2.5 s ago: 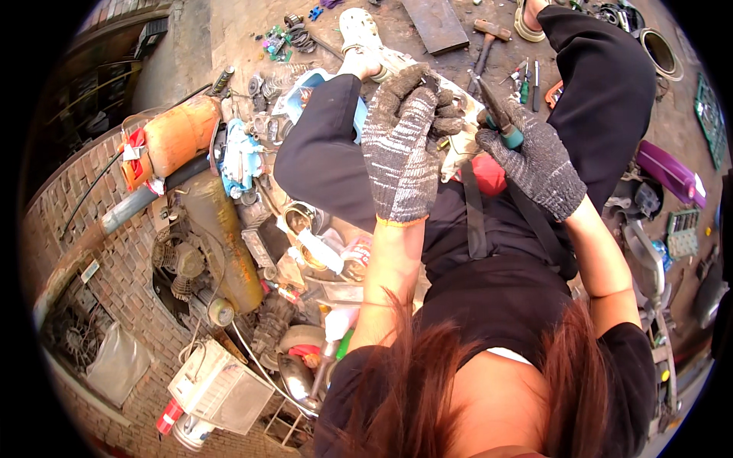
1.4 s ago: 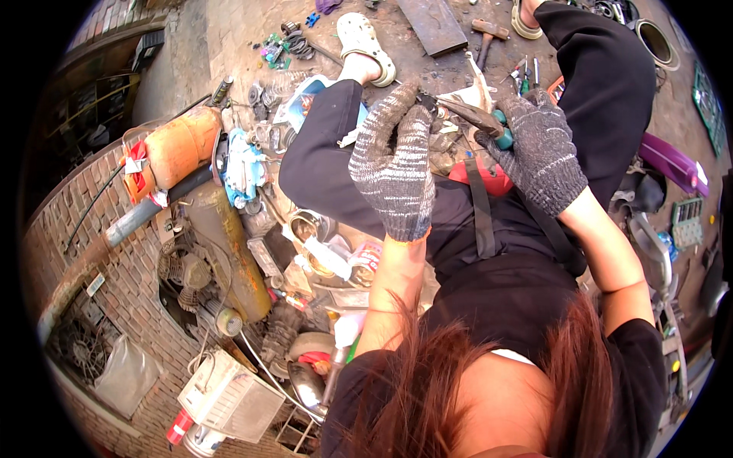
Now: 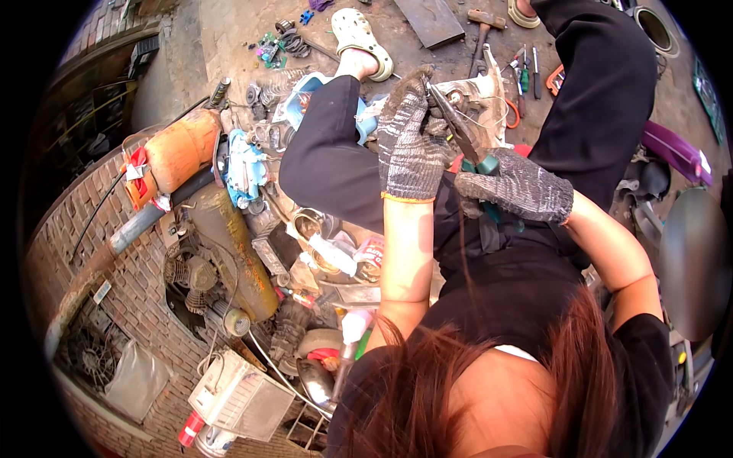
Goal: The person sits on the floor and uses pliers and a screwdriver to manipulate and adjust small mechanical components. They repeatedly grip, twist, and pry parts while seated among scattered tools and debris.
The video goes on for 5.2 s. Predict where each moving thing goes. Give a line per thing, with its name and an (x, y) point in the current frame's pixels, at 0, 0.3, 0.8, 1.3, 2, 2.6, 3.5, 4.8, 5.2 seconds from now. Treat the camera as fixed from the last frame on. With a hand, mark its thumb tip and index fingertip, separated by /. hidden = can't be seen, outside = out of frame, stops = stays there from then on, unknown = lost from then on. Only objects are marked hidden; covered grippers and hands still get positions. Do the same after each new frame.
green-handled needle-nose pliers: (472, 149) (483, 148) (483, 156) (483, 154) (478, 162) (483, 166) (480, 142) (461, 88) (474, 83)
metal bracket assembly with wires: (481, 92) (494, 97) (473, 96) (487, 100) (476, 90) (472, 79) (475, 96) (474, 66) (464, 52)
small black wired component: (427, 87) (436, 86) (427, 84) (428, 88) (428, 93) (429, 98) (418, 99) (418, 90) (435, 72)
left hand: (421, 93)/(426, 75) (443, 108)/(436, 75) (428, 94)/(424, 73) (428, 96)/(424, 78) (423, 100)/(420, 83) (423, 102)/(419, 84) (420, 110)/(418, 93) (432, 89)/(422, 81) (434, 74)/(433, 70)
right hand: (462, 184)/(476, 200) (474, 182)/(471, 175) (482, 186)/(465, 202) (486, 181)/(481, 209) (475, 203)/(469, 197) (485, 207)/(473, 232) (480, 168)/(491, 154) (447, 101)/(455, 87) (475, 98)/(484, 78)

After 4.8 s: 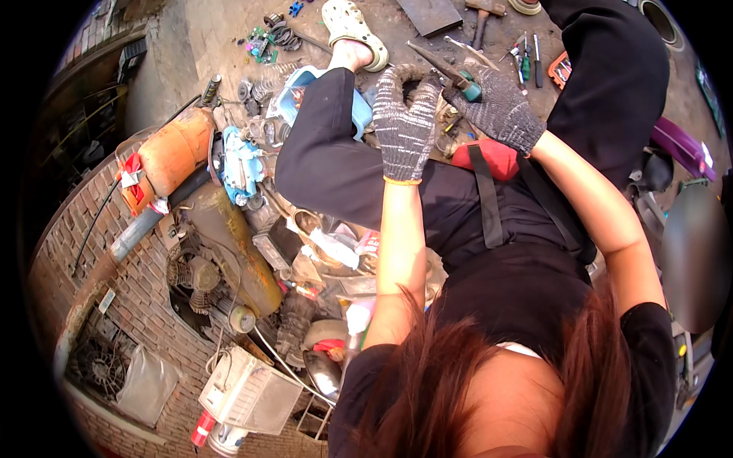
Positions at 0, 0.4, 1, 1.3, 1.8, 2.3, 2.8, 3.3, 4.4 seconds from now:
green-handled needle-nose pliers: (460, 81) (472, 75) (469, 80) (468, 77) (469, 70) (468, 70) (464, 73) (459, 76) (457, 97)
metal bracket assembly with wires: (472, 55) (461, 40) stops
small black wired component: (415, 86) (431, 64) (427, 65) (430, 60) (422, 46) (426, 44) (427, 44) hidden hidden
left hand: (429, 83)/(418, 75) (430, 67)/(429, 62) (425, 65)/(428, 63) (423, 59)/(424, 56) (417, 46)/(418, 46) (419, 42)/(418, 40) (421, 42)/(424, 40) (406, 46)/(420, 46) (409, 52)/(430, 56)
right hand: (446, 96)/(453, 80) (474, 91)/(483, 69) (477, 94)/(485, 73) (476, 92)/(486, 77) (472, 87)/(488, 78) (470, 85)/(485, 77) (464, 86)/(480, 80) (450, 89)/(469, 85) (459, 112)/(473, 103)

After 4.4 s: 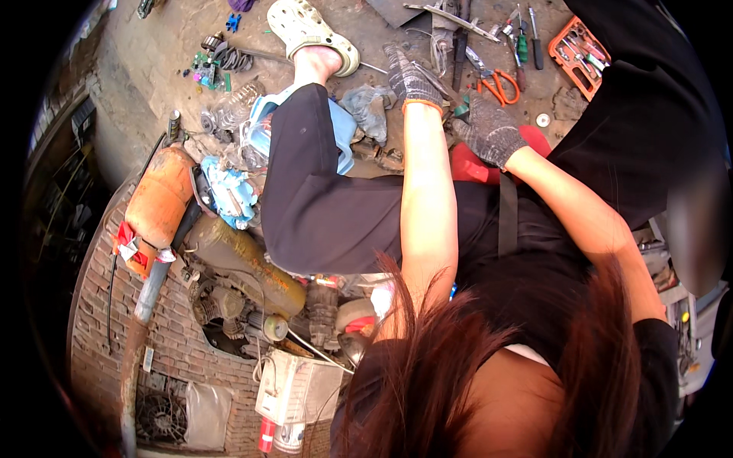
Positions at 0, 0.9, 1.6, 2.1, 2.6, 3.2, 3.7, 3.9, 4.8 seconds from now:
green-handled needle-nose pliers: (451, 101) (449, 106) (428, 67) (455, 41) (471, 42) (468, 75) (463, 105) (466, 107) (467, 111)
small black wired component: hidden hidden hidden (428, 71) (422, 60) (414, 52) hidden hidden hidden
left hand: (384, 50)/(409, 49) (383, 46)/(411, 44) (374, 52)/(403, 42) (407, 54)/(416, 53) (405, 49)/(411, 47) (412, 56)/(408, 45) (431, 63)/(416, 49) (436, 65)/(411, 49) (425, 67)/(436, 73)
right hand: (456, 121)/(469, 104) (448, 125)/(447, 138) (420, 82)/(430, 57) (436, 60)/(437, 57) (457, 59)/(468, 46) (460, 97)/(474, 88) (453, 125)/(464, 142) (454, 130)/(467, 145) (461, 134)/(470, 134)

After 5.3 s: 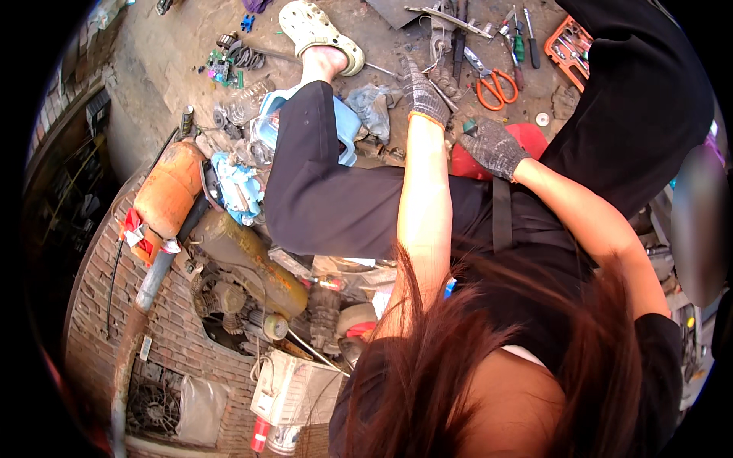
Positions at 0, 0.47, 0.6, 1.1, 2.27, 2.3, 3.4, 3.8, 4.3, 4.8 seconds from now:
green-handled needle-nose pliers: (463, 117) (457, 114) (455, 112) (462, 104) (468, 101) (468, 101) (463, 118) (462, 116) (456, 105) (457, 104)
left hand: (399, 65)/(438, 73) (392, 50)/(436, 53) (394, 47)/(433, 56) (419, 39)/(433, 43) unknown
right hand: (460, 138)/(470, 135) (457, 127)/(466, 142) (461, 123)/(473, 140) (451, 123)/(455, 135) (465, 123)/(473, 103) (465, 123)/(473, 103) (455, 136)/(464, 134) (458, 140)/(465, 153) (453, 129)/(448, 139) (458, 131)/(442, 138)

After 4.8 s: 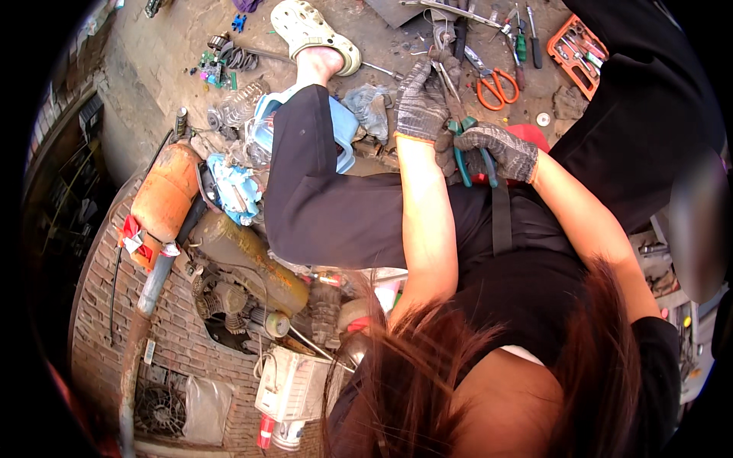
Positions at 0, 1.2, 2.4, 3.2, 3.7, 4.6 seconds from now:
green-handled needle-nose pliers: (457, 110) (469, 98) (478, 101) (469, 101) (472, 98) (464, 72)
left hand: (424, 65)/(432, 52) (429, 63)/(439, 53) (433, 69)/(444, 64) (426, 61)/(427, 51) (421, 54)/(413, 53) (430, 52)/(427, 46)
right hand: (458, 139)/(442, 145) (478, 111)/(478, 136) (489, 116)/(499, 98) (460, 126)/(469, 139) (459, 122)/(469, 131) (465, 91)/(478, 81)

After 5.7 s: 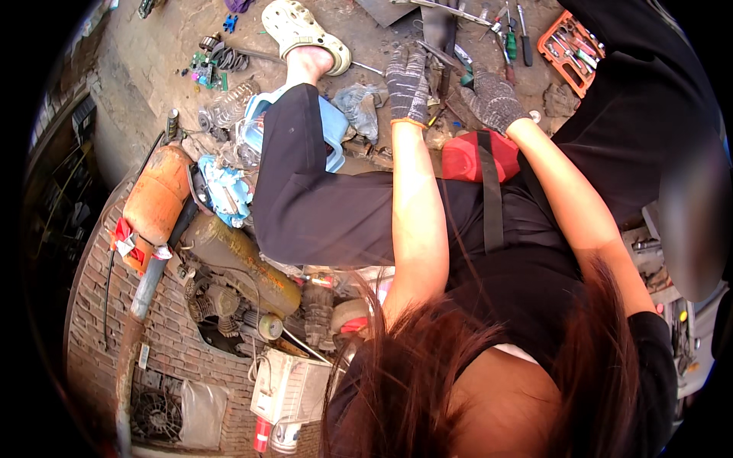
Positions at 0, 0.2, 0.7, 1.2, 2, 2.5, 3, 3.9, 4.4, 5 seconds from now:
green-handled needle-nose pliers: (458, 68) (464, 67) (469, 74) (468, 75) (459, 84) (464, 73) (459, 75) (464, 73) stops
small black wired component: hidden hidden (425, 51) (426, 44) (427, 44) (436, 33) (430, 41) stops
left hand: (419, 54)/(415, 46) (421, 56)/(421, 46) (421, 57)/(422, 52) (428, 51)/(426, 43) (396, 49)/(401, 45) (428, 44)/(432, 37) (426, 43)/(438, 39) (434, 48)/(431, 36) (436, 49)/(431, 36) (423, 41)/(429, 37)
right hand: (463, 87)/(473, 67) (469, 88)/(479, 65) (473, 93)/(479, 75) (469, 95)/(475, 85) (454, 101)/(457, 115) (467, 108)/(470, 109) (459, 96)/(457, 69) (468, 97)/(470, 77) (461, 101)/(466, 94) (456, 104)/(461, 80)

